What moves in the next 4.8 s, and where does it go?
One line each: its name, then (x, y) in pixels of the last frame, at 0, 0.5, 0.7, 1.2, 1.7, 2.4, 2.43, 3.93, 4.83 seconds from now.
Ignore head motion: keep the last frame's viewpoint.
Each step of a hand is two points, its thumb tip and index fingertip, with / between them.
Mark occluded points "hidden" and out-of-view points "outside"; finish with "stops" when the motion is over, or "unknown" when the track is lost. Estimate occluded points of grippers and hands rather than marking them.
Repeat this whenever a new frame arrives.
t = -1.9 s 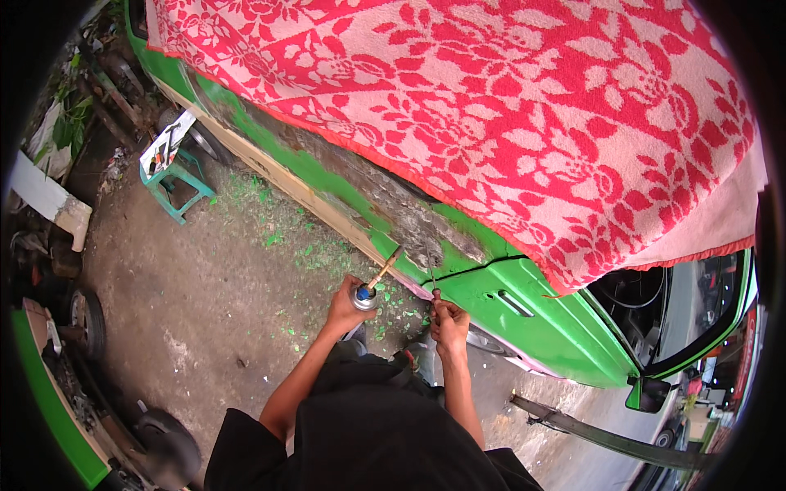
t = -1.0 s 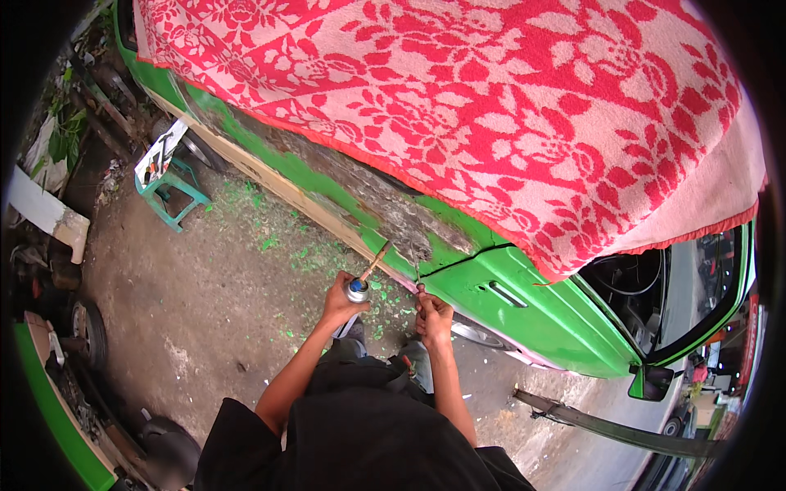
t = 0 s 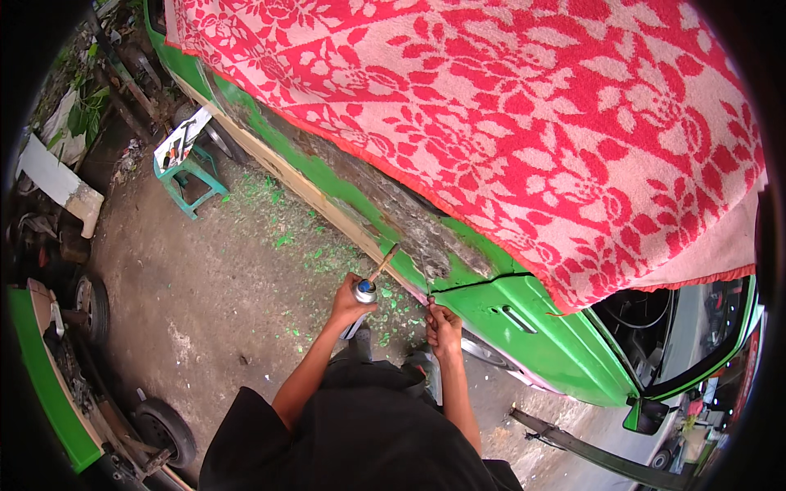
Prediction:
gas canister blowtorch: (366, 290) (364, 294) (364, 296) (359, 294) (356, 296) (350, 291) (350, 291) (377, 303) (379, 304)
red-handled scraper: (431, 298) (434, 299) (435, 298) (413, 285) (416, 293) (412, 290) (412, 291) (417, 289) (420, 290)
left hand: (376, 306)/(360, 284) (375, 309)/(359, 286) (375, 310)/(359, 288) (369, 310)/(354, 287) (364, 311)/(351, 287) (362, 308)/(347, 283) (362, 308)/(347, 284) (386, 318)/(370, 299) (387, 319)/(371, 298)
right hand: (432, 305)/(430, 306) (434, 305)/(434, 304) (436, 303)/(435, 303) (419, 292)/(418, 298) (417, 296)/(412, 304) (412, 292)/(407, 303) (413, 291)/(408, 303) (419, 295)/(415, 292) (427, 297)/(421, 295)

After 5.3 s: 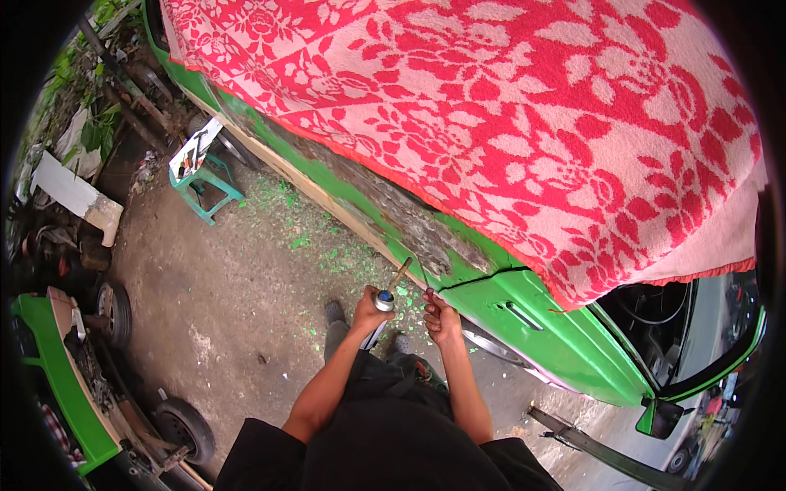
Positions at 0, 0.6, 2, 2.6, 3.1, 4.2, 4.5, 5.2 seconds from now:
gas canister blowtorch: (384, 300) (384, 298) (381, 300) (360, 298) stops
left hand: (395, 314)/(378, 293) (394, 312)/(377, 293) (391, 314)/(372, 295) (375, 305)/(353, 295) stops

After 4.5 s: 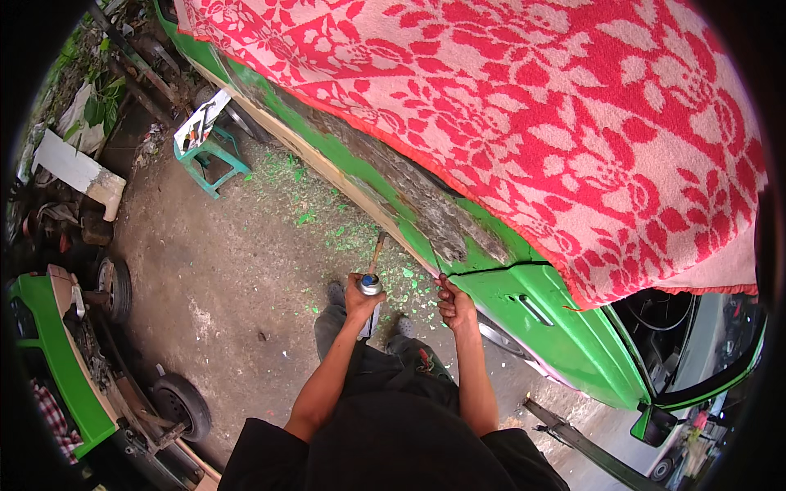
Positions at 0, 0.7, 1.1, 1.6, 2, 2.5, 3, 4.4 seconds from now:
red-handled scraper: (442, 276) (442, 275) (437, 268) (432, 264) (431, 269) (427, 266) stops
right hand: (446, 280)/(440, 279) (446, 278)/(440, 279) (441, 270)/(435, 270) (436, 270)/(432, 268) (438, 274)/(433, 272) (434, 270)/(429, 267) stops

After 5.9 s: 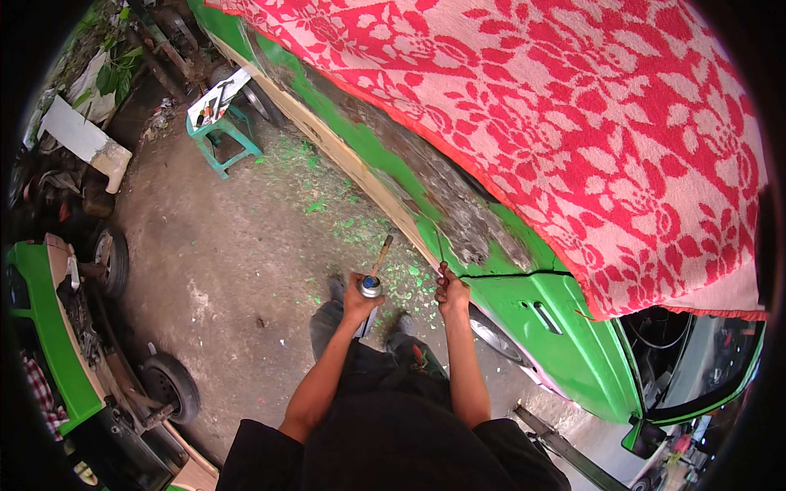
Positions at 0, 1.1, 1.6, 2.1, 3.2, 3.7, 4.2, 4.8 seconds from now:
gas canister blowtorch: (370, 285) (377, 276) (388, 276) (376, 278) stops
left hand: (384, 298)/(363, 280) (390, 289)/(371, 271) (399, 289)/(381, 270) (390, 289)/(370, 271) stops

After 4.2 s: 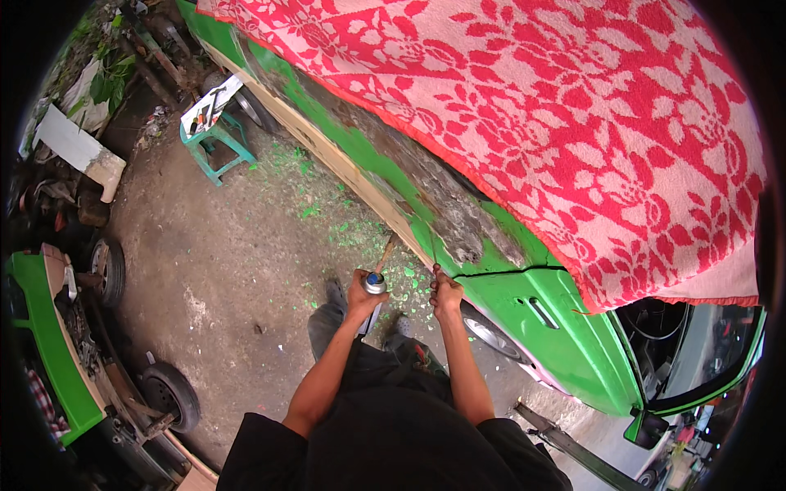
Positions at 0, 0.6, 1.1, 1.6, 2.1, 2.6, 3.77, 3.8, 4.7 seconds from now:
red-handled scraper: (436, 265) (437, 268) (440, 266) (439, 266) (440, 265) (441, 267) (448, 276) stops
right hand: (440, 271)/(434, 269) (441, 273)/(437, 270) (444, 271)/(440, 267) (446, 271)/(439, 268) (445, 268)/(440, 265) (445, 270)/(440, 266) (454, 281)/(450, 280) stops

